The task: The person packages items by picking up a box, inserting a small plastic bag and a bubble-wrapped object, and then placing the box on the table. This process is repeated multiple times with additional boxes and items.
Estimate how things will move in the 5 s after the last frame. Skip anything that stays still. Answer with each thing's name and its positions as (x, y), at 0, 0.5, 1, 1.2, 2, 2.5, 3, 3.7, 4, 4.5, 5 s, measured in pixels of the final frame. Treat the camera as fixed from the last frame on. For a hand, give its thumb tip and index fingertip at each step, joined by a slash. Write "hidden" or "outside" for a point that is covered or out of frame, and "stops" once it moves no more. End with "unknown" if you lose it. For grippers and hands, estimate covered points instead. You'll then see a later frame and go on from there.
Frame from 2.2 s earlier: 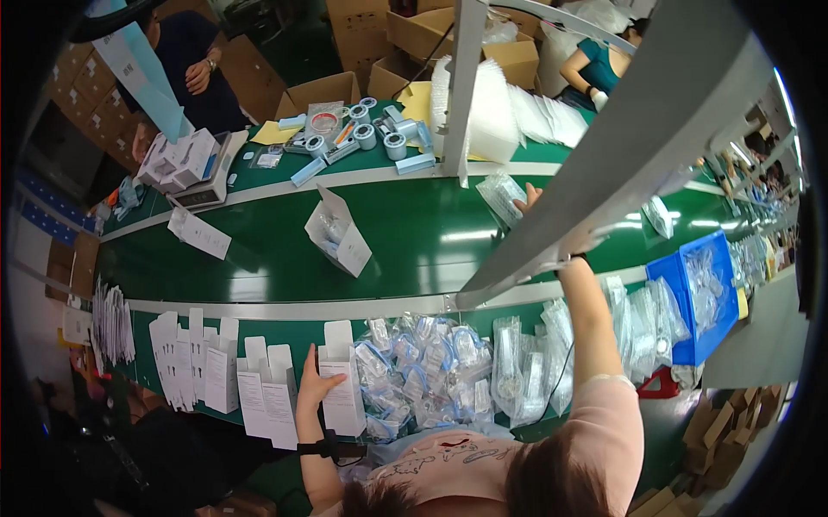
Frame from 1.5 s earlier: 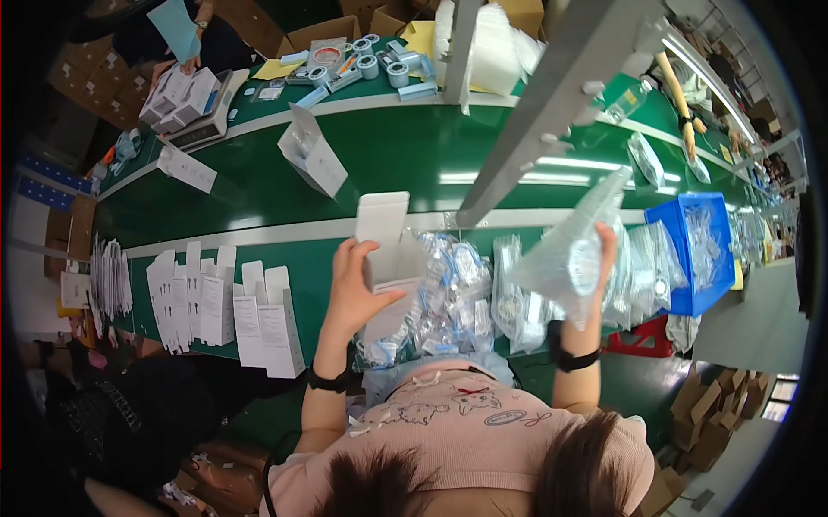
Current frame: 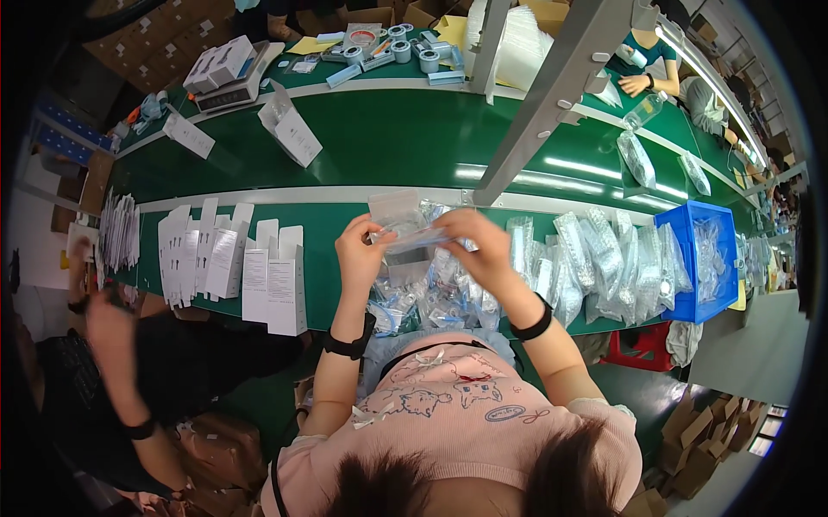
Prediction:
white cardboard box: (404, 252) (401, 225) (423, 93) (295, 98) stops
white cardboard box: (286, 287) (286, 287) (348, 269) (348, 276) (419, 228) (407, 235) (407, 233) (395, 221) (396, 228) (387, 212) (404, 89)
white cardboard box: (257, 278) (257, 278) (257, 278) (257, 278) (257, 278) (257, 278) (257, 278) (257, 278) (257, 278) (257, 278) (323, 251)
bubble-wrapped item: (520, 249) (520, 249) (520, 249) (520, 249) (515, 239) (436, 209) (407, 243) hidden hidden hidden hidden
small plastic accessory bag: (414, 235) (402, 231) (421, 96) hidden hidden hidden hidden hidden hidden hidden hidden
small plastic accessory bag: hidden hidden hidden hidden hidden hidden (451, 225) (424, 228) (404, 246) (397, 234) (399, 110)
left hand: (390, 237)/(379, 233) (362, 249)/(342, 217) (357, 287)/(344, 243) (349, 271)/(326, 233) (415, 269)/(395, 221) (423, 270)/(389, 243) (412, 269)/(373, 241) (392, 245)/(388, 239) (391, 242)/(388, 237) (357, 241)/(336, 218) (336, 273)/(326, 237)
right hand: (445, 243)/(450, 227) (409, 256)/(421, 192) (411, 117)/(444, 85) (420, 174)/(433, 143) (548, 219)/(563, 188) (444, 218)/(458, 180) (452, 236)/(458, 220) (446, 224)/(453, 200) (423, 252)/(412, 238) (409, 255)/(419, 194) (400, 137)/(432, 100)

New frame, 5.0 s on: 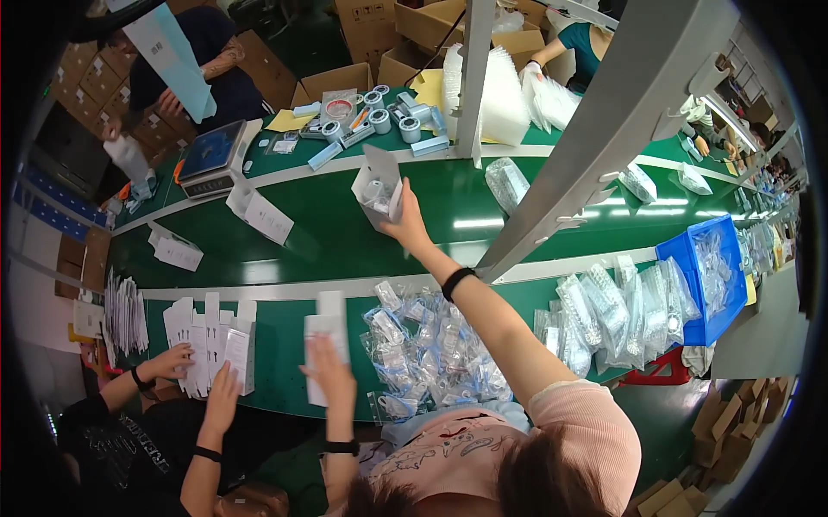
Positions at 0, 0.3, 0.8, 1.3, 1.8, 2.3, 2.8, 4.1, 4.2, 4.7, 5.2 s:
white cardboard box: (378, 190) (269, 247) stops
white cardboard box: (326, 352) (352, 359) (357, 343) (420, 319) (405, 334) (394, 350) (397, 348) (388, 189) (407, 178) (264, 246) (264, 246)
white cardboard box: (238, 352) (238, 352) (238, 352) (238, 352) (238, 352) (238, 352) (238, 352) (277, 356) (304, 344) (342, 356) (352, 359)
bubble-wrapped item: (507, 184) (507, 184) (479, 200) (516, 318) (415, 339) (400, 356) hidden hidden hidden hidden hidden
bubble-wrapped item: (637, 182) (637, 182) (637, 182) (637, 182) (637, 182) (637, 182) (637, 182) (637, 182) (637, 182) (637, 182) (506, 186)
small plastic accessory bag: hidden hidden hidden hidden hidden (451, 303) (406, 335) (381, 193) (397, 184) hidden hidden
left hand: (343, 367)/(326, 336) (352, 352)/(327, 325) (368, 346)/(330, 307) (429, 347)/(397, 322) (424, 348)/(380, 334) (408, 347)/(390, 330) (390, 333)/(385, 324) (302, 369)/(274, 339) (322, 365)/(294, 333) (351, 346)/(321, 320) (353, 344)/(335, 320)
right hand: (383, 225)/(409, 181) (500, 307)/(502, 303) (486, 194)/(504, 160) (551, 283)/(546, 267) (452, 305)/(448, 288) (462, 302)/(456, 294) (444, 346)/(438, 342) (373, 218)/(413, 175) (382, 206)/(422, 170) (494, 291)/(508, 289) (528, 193)/(535, 174)

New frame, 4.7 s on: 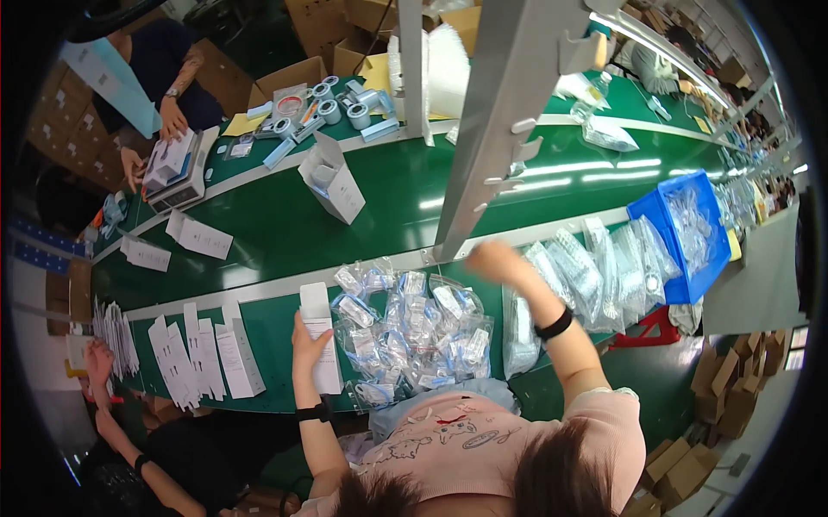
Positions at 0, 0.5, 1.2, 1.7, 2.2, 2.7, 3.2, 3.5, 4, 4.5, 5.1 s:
white cardboard box: (321, 344) (330, 346) (376, 308) (387, 324) (362, 338) (364, 324) (347, 311) (348, 198) (331, 176) stops
white cardboard box: (239, 355) (239, 355) (239, 355) (239, 355) (239, 355) (239, 355) (239, 355) (238, 359) (316, 348) (317, 341) (354, 316)
bubble-wrapped item: (454, 133) (472, 160) (503, 273) (382, 334) (366, 346) hidden hidden hidden hidden hidden hidden
bubble-wrapped item: hidden hidden hidden hidden hidden hidden (604, 267) (604, 267) (604, 267) (602, 259) (586, 277)
small plastic accessory bag: hidden hidden hidden (362, 287) (367, 272) (373, 331) (358, 308) (353, 194) hidden hidden hidden
left hand: (328, 333)/(298, 309) (331, 331)/(311, 309) (394, 336)/(358, 319) (414, 343)/(371, 333) (383, 349)/(367, 342) (366, 326)/(358, 325) (315, 321)/(296, 309) (249, 369)/(226, 346) (307, 339)/(278, 319) (305, 332)/(288, 313) (373, 338)/(338, 300)
right hand: (465, 267)/(480, 264) (497, 166)/(504, 146) (547, 247)/(529, 226) (424, 305)/(414, 293) (391, 271)/(388, 260) (402, 349)/(390, 339) (381, 342)/(366, 306) (352, 222)/(358, 189) (365, 267)/(364, 231) (556, 261)/(571, 247) (574, 253)/(579, 227)

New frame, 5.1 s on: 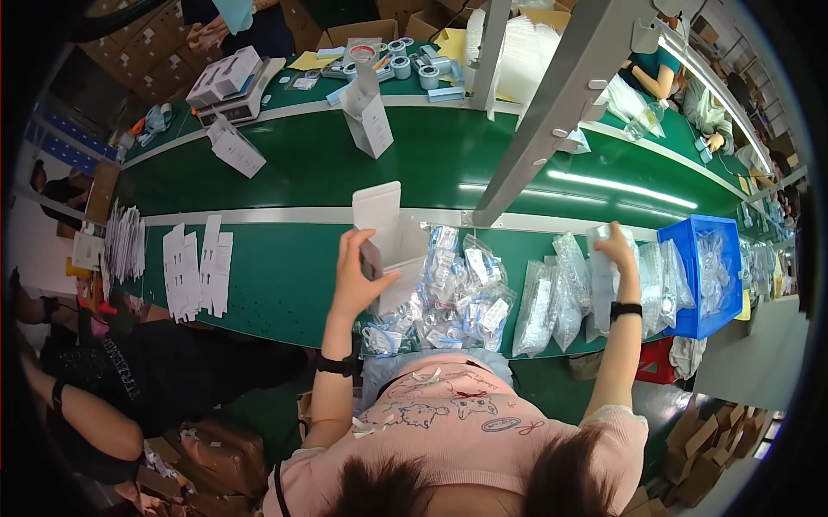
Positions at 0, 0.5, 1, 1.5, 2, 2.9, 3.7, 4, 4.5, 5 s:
white cardboard box: (386, 246) (405, 272) (391, 254) (382, 266) (388, 266) (376, 260) (370, 207) (334, 174) (299, 119) (243, 149)
bubble-wrapped item: (605, 274) (439, 225) (406, 252) (399, 264) (400, 262) hidden (394, 215) (367, 187) (338, 122) (326, 130)
bubble-wrapped item: (573, 138) (573, 138) (573, 138) (573, 138) (573, 138) (573, 138) (573, 138) (573, 138) (573, 138) (391, 116)
small plastic accessory bag: hidden hidden hidden hidden (478, 264) (395, 265) (400, 226) (375, 190) hidden hidden
left hand: (396, 276)/(371, 230) (419, 287)/(386, 267) (416, 280)/(378, 270) (409, 281)/(378, 265) (398, 275)/(395, 270) (388, 267)/(385, 261) (394, 244)/(370, 224) (366, 208)/(361, 195) (360, 277)/(322, 260) (363, 283)/(323, 262)
right hand: (598, 249)/(606, 227) (476, 211)/(508, 189) (415, 284)/(412, 244) (485, 263)/(487, 242) (488, 257)/(491, 247) (411, 290)/(403, 275) (398, 256)/(402, 201) (378, 213)/(381, 162) (332, 144)/(345, 100) (391, 136)/(392, 110)

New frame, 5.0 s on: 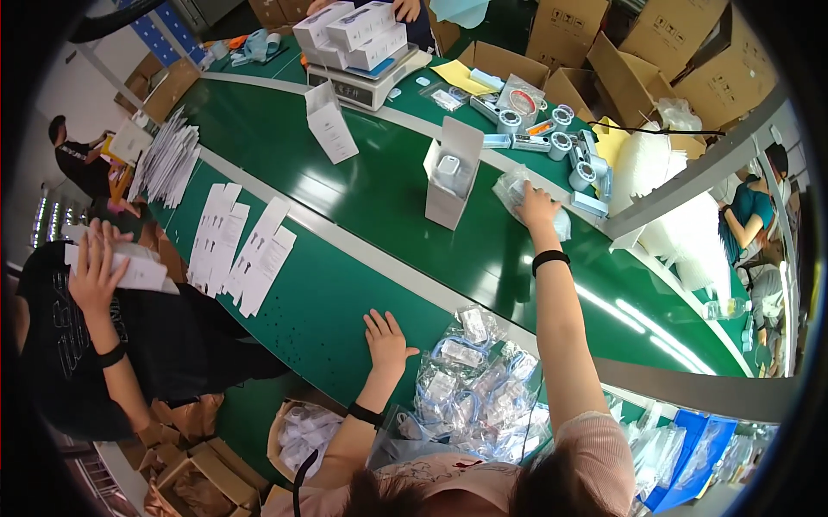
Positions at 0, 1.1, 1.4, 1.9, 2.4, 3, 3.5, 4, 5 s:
white cardboard box: hidden hidden hidden (338, 327) (342, 323) (459, 400) (460, 403) (469, 380) (472, 381)
bubble-wrapped item: (532, 203) (549, 459) (544, 448) (536, 430) (550, 439) (553, 433) (534, 434) (492, 444) hidden
small plastic accessory bag: hidden hidden hidden hidden hidden hidden hidden (510, 346) (467, 394)
left hand: (415, 351)/(385, 313) (487, 338)/(487, 311) (422, 395)/(425, 368) (459, 408)/(469, 390) (349, 308)/(320, 279) (452, 416)/(457, 366) (476, 416)/(453, 379) (465, 396)/(450, 366) (461, 368)/(451, 360)
right hand: (514, 214)/(526, 184) (568, 456)/(570, 431) (560, 441)/(566, 421) (554, 417)/(568, 402) (569, 432)/(576, 407) (578, 418)/(573, 389) (536, 408)/(573, 392) (524, 339)/(536, 329) (482, 423)/(479, 420)

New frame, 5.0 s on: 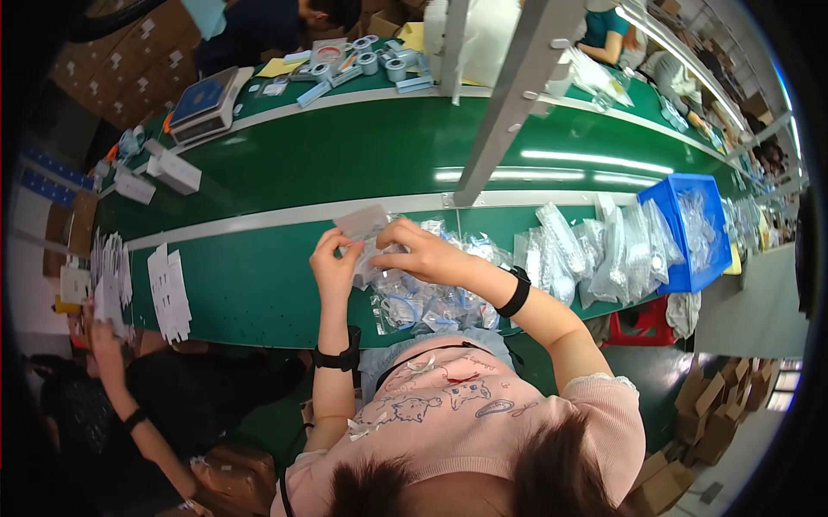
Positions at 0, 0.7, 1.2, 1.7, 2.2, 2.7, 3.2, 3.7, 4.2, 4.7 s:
white cardboard box: (365, 240) (370, 235) (379, 238) (387, 126) (371, 122) stops
white cardboard box: hidden (289, 272) (289, 272) (300, 266) (331, 286) (367, 257) (414, 250) (411, 274) (417, 269) (430, 261)
bubble-wrapped item: (563, 238) (563, 238) (563, 238) (563, 238) (563, 238) (555, 243) (574, 237) (540, 247) (457, 267) (486, 216)
small plastic accessory bag: (371, 256) (368, 252) (382, 258) (385, 127) hidden hidden hidden hidden hidden hidden
left hand: (362, 245)/(351, 243) (366, 243)/(356, 242) (368, 245)/(362, 244) (299, 292)/(280, 244) (335, 296)/(306, 250) (367, 274)/(304, 230) (416, 273)/(383, 232) (413, 281)/(389, 249) (420, 296)/(384, 229) (451, 283)/(410, 234)
right hand: (395, 269)/(382, 262) (384, 274)/(384, 259) (395, 289)/(391, 256) (377, 165)/(400, 118) (424, 243)/(422, 232) (548, 246)/(558, 237) (571, 238)/(583, 217) (554, 243)/(536, 212) (474, 254)/(451, 241) (503, 211)/(512, 187)

